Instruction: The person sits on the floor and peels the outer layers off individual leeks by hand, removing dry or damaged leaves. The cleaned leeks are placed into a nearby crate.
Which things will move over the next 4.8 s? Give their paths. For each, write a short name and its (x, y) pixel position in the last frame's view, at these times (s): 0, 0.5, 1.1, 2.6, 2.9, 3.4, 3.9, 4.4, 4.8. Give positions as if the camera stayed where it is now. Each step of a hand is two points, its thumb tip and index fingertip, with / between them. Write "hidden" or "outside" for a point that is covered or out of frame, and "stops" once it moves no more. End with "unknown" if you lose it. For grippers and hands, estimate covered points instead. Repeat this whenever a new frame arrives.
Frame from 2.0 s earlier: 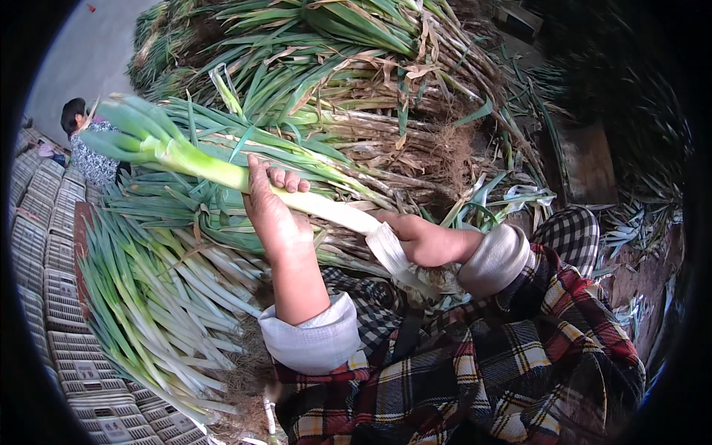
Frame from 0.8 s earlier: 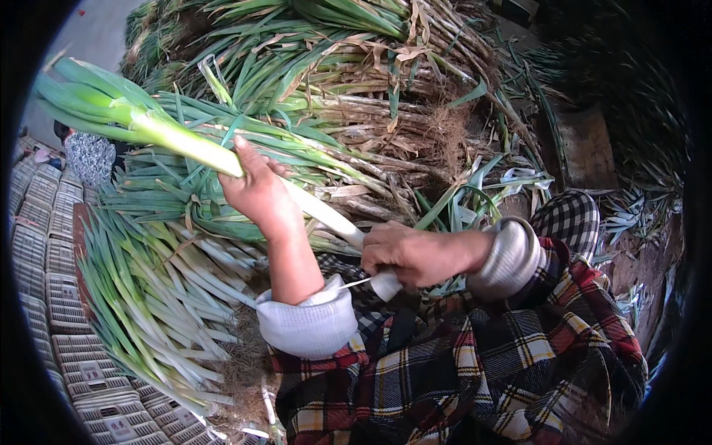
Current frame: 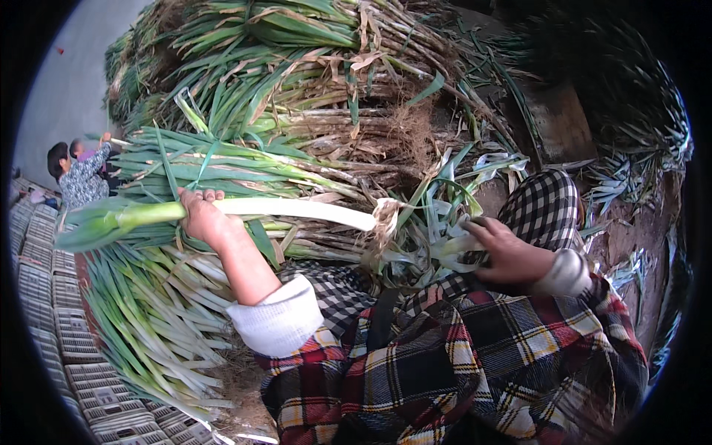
leek with a long white stalk: (228, 207) (152, 255) hidden hidden hidden hidden hidden hidden hidden
thick leek with broad green leaves: hidden hidden hidden (463, 160) (451, 92) (281, 150) (224, 200) (201, 222) (301, 150)
left hand: (182, 186)/(193, 193) (100, 218)/(106, 223) (135, 272)/(130, 267) (456, 201)/(459, 186) (431, 90)/(418, 58) (284, 127)/(285, 123) (205, 176)/(208, 183) (182, 203)/(186, 206) (292, 157)/(319, 109)
right hand: (478, 270)/(466, 220) (395, 298)/(392, 291) (398, 266)/(388, 253) (608, 215)/(596, 188) (533, 221)/(518, 182) (297, 156)/(300, 144) (404, 191)/(396, 217) (593, 223)/(583, 222) (331, 157)/(322, 148)

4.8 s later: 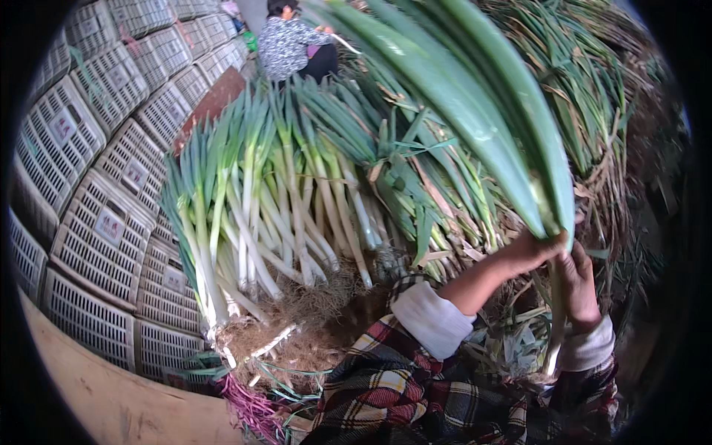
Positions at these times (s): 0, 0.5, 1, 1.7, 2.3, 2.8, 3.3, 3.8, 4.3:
thick leek with broad green leaves: (551, 228) (461, 190) (410, 190) (457, 206) (463, 211) (458, 214) (432, 205) (472, 223) (463, 214)
left hand: (564, 235)/(574, 216) (456, 165)/(477, 179) (396, 155)/(407, 171) (459, 177)/(465, 192) (473, 185)/(481, 201) (481, 190)/(485, 205) (422, 175)/(428, 186) (469, 217)/(459, 222) (477, 188)/(471, 206)
right hand: (563, 251)/(553, 236) (567, 244)/(560, 250) (534, 295)/(557, 269) (497, 286)/(491, 265) (500, 291)/(496, 275) (491, 284)/(494, 271) (565, 330)/(580, 317) (456, 354)/(449, 353) (491, 291)/(483, 288)

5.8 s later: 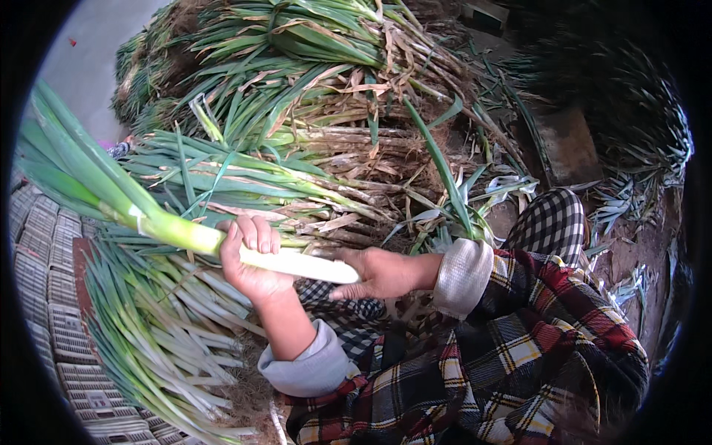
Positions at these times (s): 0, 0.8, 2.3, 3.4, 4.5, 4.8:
thick leek with broad green leaves: (222, 245) (211, 243) (246, 227) (205, 269) (252, 219) (249, 216)
left hand: (231, 226)/(240, 238) (220, 219)/(228, 231) (261, 217)/(270, 219) (187, 249)/(196, 253) (265, 204)/(262, 211) (266, 209)/(237, 217)
right hand: (340, 295)/(336, 261) (422, 149)/(410, 171) (348, 255)/(346, 235) (455, 232)/(458, 210) (429, 305)/(430, 294) (499, 286)/(501, 267)

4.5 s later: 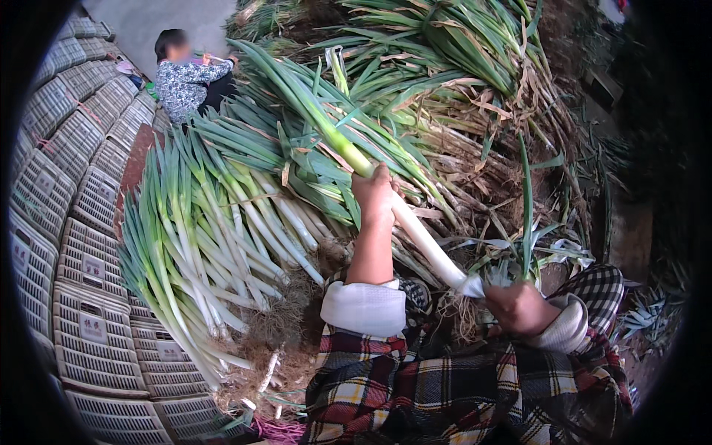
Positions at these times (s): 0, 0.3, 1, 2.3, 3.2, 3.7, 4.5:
thick leek with broad green leaves: (365, 169) (361, 166) (337, 146) (397, 206) (323, 150) (341, 195) (368, 213)
left hand: (384, 162)/(376, 167) (379, 168)/(349, 162) (387, 193)/(343, 171) (429, 219)/(429, 219) (352, 137)/(353, 147) (357, 182)/(378, 207) (359, 191)/(370, 212)
right hand: (485, 310)/(489, 301) (538, 324)/(546, 308) (460, 256)/(452, 246) (545, 335)/(557, 328) (559, 267)/(574, 231) (419, 296)/(424, 282) (452, 281)/(449, 268)

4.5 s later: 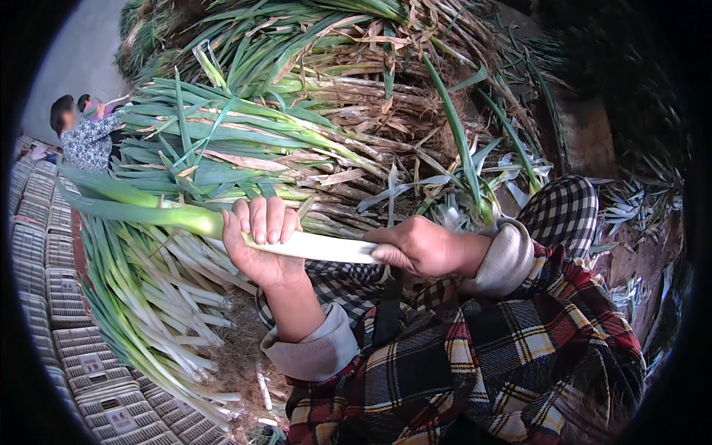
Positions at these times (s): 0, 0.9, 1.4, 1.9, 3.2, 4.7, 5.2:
thick leek with broad green leaves: (245, 231) (266, 230) (253, 235) (230, 232) (106, 260) hidden hidden
slender leek: hidden hidden hidden hidden hidden (313, 140) (396, 131)
left hand: (222, 215)/(243, 231) (288, 217)/(294, 234) (225, 211)/(241, 215) (201, 204)/(210, 209) (86, 239)/(90, 245) (361, 233)/(355, 216) (365, 143)/(357, 147)
right hand: (375, 263)/(371, 244) (392, 262)/(384, 250) (447, 203)/(438, 210) (440, 274)/(429, 232) (460, 268)/(446, 255) (350, 158)/(351, 143) (445, 138)/(451, 172)

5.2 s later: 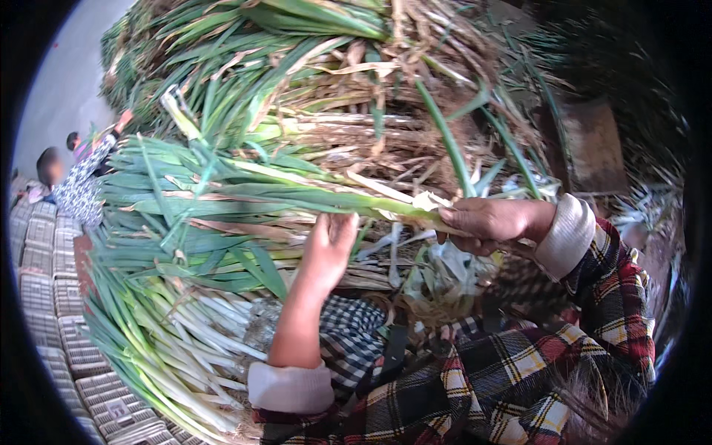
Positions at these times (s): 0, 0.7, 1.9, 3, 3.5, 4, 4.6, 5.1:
slender leek: (384, 207) (459, 246) (414, 128) (232, 290) (270, 241) (290, 266) (268, 313) (284, 306)
left hand: (351, 220)/(343, 216) (464, 209)/(457, 210) (429, 317)/(428, 323) (182, 267)/(207, 278) (233, 241)/(260, 241) (250, 253)/(279, 249) (232, 300)/(264, 322) (188, 291)/(211, 310)
right hand: (440, 213)/(448, 244) (540, 215)/(523, 230) (473, 220)/(459, 224) (463, 338)/(466, 340) (459, 289)/(465, 245) (418, 273)/(411, 299) (398, 310)/(403, 307) (490, 223)/(487, 239)

